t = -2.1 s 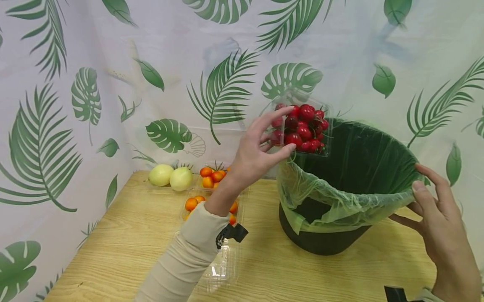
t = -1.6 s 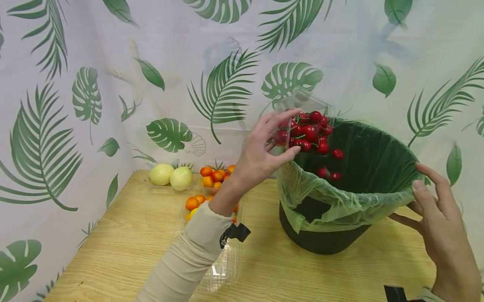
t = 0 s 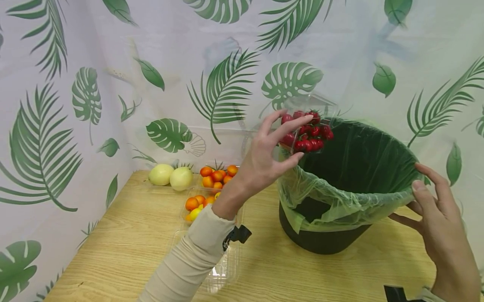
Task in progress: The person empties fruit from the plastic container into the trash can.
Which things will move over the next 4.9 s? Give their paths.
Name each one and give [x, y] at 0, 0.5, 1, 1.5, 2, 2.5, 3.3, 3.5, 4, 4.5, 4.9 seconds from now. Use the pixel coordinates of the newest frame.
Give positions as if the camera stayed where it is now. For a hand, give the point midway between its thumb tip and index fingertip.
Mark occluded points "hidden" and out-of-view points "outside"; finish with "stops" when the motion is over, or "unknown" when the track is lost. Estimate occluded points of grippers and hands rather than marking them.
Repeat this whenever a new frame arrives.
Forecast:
clear plastic cherry container: [306, 127] [307, 126] [308, 125] [309, 124] [291, 124] [270, 134] [203, 154] [188, 153] [154, 171] [146, 195] [143, 210]

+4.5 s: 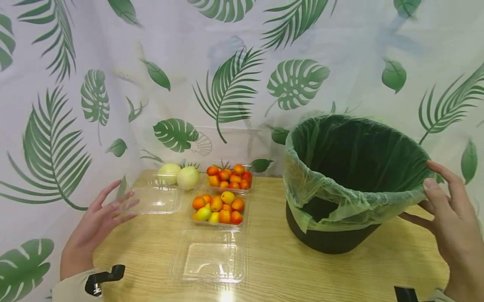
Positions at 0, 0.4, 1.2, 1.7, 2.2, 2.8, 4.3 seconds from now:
clear plastic cherry container: [154, 194] [150, 209] [147, 213] stops
left hand: [137, 189] [140, 200] [135, 190] [164, 184] [184, 186] [198, 190] [208, 196]

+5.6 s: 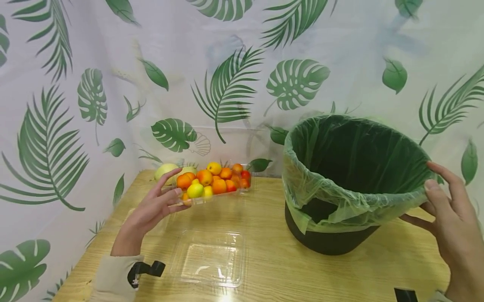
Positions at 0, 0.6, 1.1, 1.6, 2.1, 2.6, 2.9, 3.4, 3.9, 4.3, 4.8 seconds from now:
clear plastic container of orange and yellow fruit: [207, 185] [203, 162] [212, 150] [226, 140] [253, 127] [278, 118] [292, 115] [315, 123] [326, 128] stops
left hand: [194, 177] [188, 160] [193, 149] [204, 138] [226, 124] [248, 111] [265, 108] [290, 113] [301, 118] [305, 123] [307, 125]

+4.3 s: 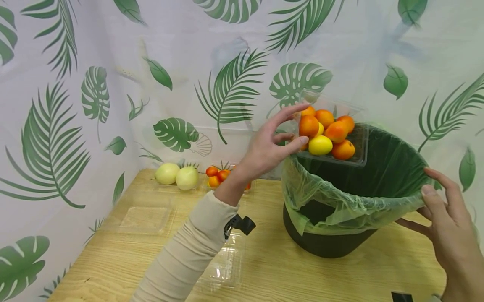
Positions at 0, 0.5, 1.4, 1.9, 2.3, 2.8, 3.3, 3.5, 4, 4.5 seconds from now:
left hand: [309, 126] [311, 127] [317, 133] [320, 136] [319, 138] [322, 142] stops

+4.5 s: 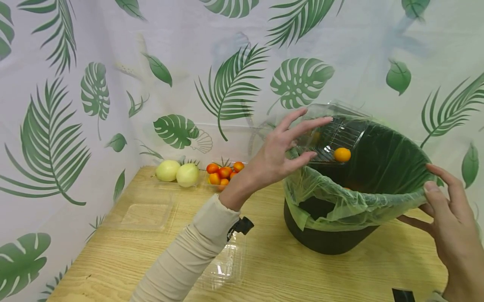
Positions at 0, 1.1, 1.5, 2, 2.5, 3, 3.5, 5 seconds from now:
clear plastic container of orange and yellow fruit: [330, 134] [290, 135] [244, 142] [227, 152] [222, 165] [220, 183] [222, 199] [225, 215]
left hand: [322, 138] [257, 142] [221, 150] [204, 154] [203, 161] [206, 176] [212, 187] [206, 186]

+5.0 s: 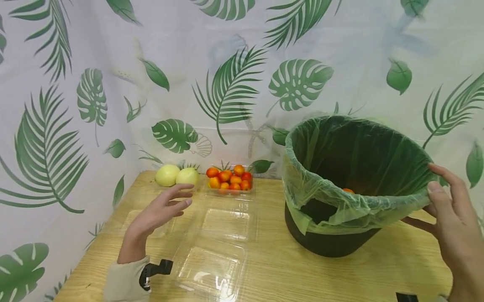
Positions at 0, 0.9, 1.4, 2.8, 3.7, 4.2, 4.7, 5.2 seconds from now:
clear plastic container of red-orange fruit: [230, 180] [230, 180] [231, 180] [237, 178] [236, 171] [234, 167] [225, 162] [221, 159]
left hand: [205, 191] [216, 181] [219, 181] [225, 173] [225, 166] [221, 161] [208, 160] [201, 159]

